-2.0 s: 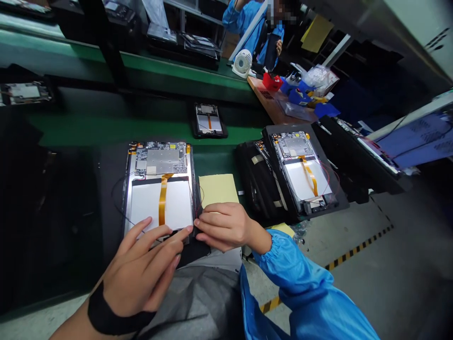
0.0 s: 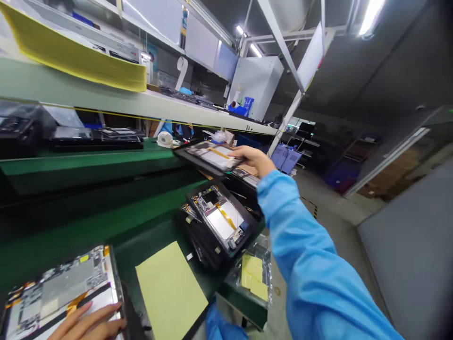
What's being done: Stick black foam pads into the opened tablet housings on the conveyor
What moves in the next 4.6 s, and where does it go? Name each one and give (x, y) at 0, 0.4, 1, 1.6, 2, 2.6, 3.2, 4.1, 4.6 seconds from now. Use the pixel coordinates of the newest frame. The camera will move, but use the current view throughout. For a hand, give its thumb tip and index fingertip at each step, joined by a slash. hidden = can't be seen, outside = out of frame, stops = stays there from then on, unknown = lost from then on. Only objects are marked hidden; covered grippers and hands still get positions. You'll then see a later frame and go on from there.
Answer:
opened tablet on black foam tray: (212, 156) (225, 206) stops
small black foam strip: hidden hidden hidden hidden hidden (117, 264) (134, 263) (116, 304) (120, 296)
right hand: (225, 143)/(227, 149) (238, 208)/(237, 201) (156, 302)/(146, 299) (120, 299)/(114, 305) (114, 299)/(99, 306) (112, 266)/(115, 261) (141, 257)/(144, 261) (126, 333)/(115, 323) (121, 298)/(126, 293)

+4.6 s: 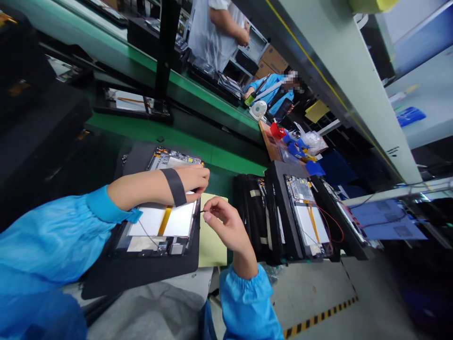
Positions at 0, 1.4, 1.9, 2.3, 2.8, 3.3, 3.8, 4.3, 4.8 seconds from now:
small black foam strip: (202, 212) (195, 211) (197, 208) (197, 208) (197, 208) (203, 211) (198, 198) (197, 196) hidden
left hand: (199, 191)/(194, 196) (201, 184)/(203, 191) (197, 191)/(197, 196) (203, 185)/(198, 188) (191, 195)/(196, 211) (191, 190)/(193, 203) (193, 185)/(195, 194) (193, 186)/(194, 193) (203, 185)/(197, 192)
right hand: (203, 213)/(205, 213) (194, 231)/(197, 214) (197, 227)/(199, 212) (197, 227)/(201, 212) (194, 230)/(201, 211) (206, 219)/(208, 213) (194, 204)/(196, 204) (201, 200)/(201, 194) (178, 234)/(189, 200)

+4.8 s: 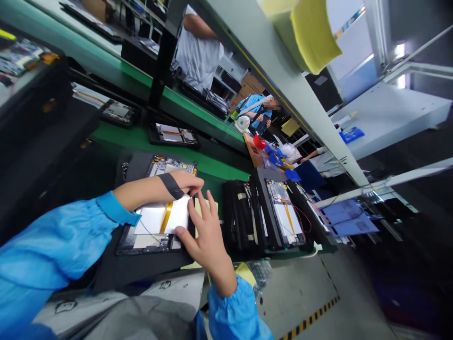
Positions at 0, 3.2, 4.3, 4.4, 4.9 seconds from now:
opened tablet on black foam tray: (176, 135) (197, 139) (171, 190) (164, 191) (177, 195)
left hand: (197, 188)/(192, 194) (129, 201)/(118, 176) (118, 241)/(98, 217) (115, 246)/(93, 225) (159, 243)/(175, 221)
right hand: (177, 231)/(186, 201) (211, 137)/(212, 139) (197, 161)/(204, 152) (191, 159)/(197, 152) (188, 195)/(192, 179)

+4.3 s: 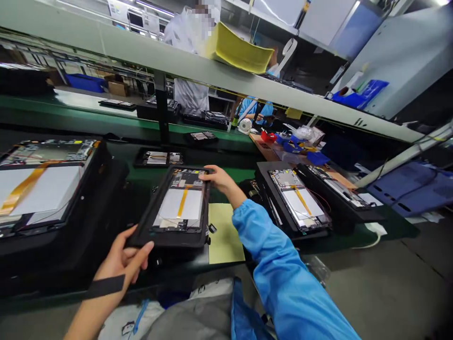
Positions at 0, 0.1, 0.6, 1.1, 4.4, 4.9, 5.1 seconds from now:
left hand: (151, 244)/(140, 233) (151, 250)/(138, 239) (182, 245)/(190, 226) (174, 236)/(188, 232) unknown
right hand: (198, 174)/(204, 166) (195, 174)/(200, 167) (201, 204)/(203, 191) (215, 214)/(216, 223) (138, 282)/(136, 290) (137, 276)/(144, 279) (146, 266)/(149, 272)

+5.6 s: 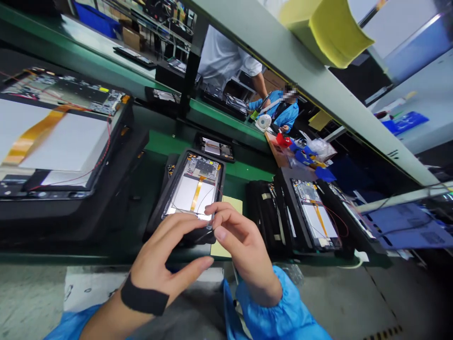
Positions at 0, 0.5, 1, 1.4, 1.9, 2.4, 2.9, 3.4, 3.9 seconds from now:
small black foam strip: (212, 219) (229, 199) (225, 213) (213, 216) (209, 216) stops
left hand: (199, 249)/(201, 227) (176, 228)/(179, 227) (193, 227)/(200, 218) (197, 224)/(202, 219) (198, 222)/(201, 219) (204, 213)/(206, 214) (203, 215)/(206, 215) (203, 215)/(206, 214) (198, 217)/(201, 211)
right hand: (214, 228)/(214, 234) (237, 216)/(231, 207) (237, 224)/(228, 216) (231, 226)/(218, 218) (223, 222)/(210, 219) (220, 224)/(206, 222) (213, 233)/(208, 222) (206, 241)/(207, 220) (213, 233)/(213, 215)

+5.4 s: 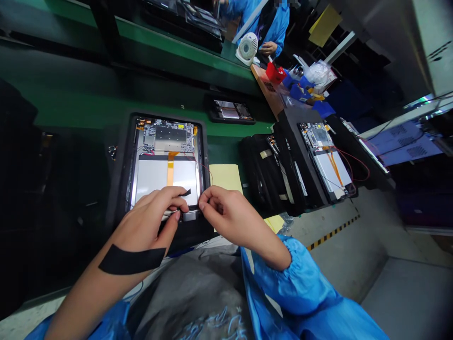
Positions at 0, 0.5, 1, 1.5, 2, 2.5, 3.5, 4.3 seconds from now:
small black foam strip: (186, 193) (186, 194) (189, 194) (192, 194) (194, 208) (195, 209) (184, 214) (202, 218)
left hand: (174, 209)/(185, 194) (175, 210)/(186, 195) (173, 210)/(188, 198) (174, 214)/(192, 199) (167, 225)/(187, 210) (164, 229)/(190, 212) (153, 229)/(181, 213) (198, 220)/(201, 218)
right hand: (204, 206)/(200, 211) (203, 209)/(198, 214) (206, 210)/(202, 217) (205, 210)/(202, 214) (205, 210)/(200, 211) (202, 209)/(197, 202) (205, 227)/(195, 216) (207, 220)/(208, 221)

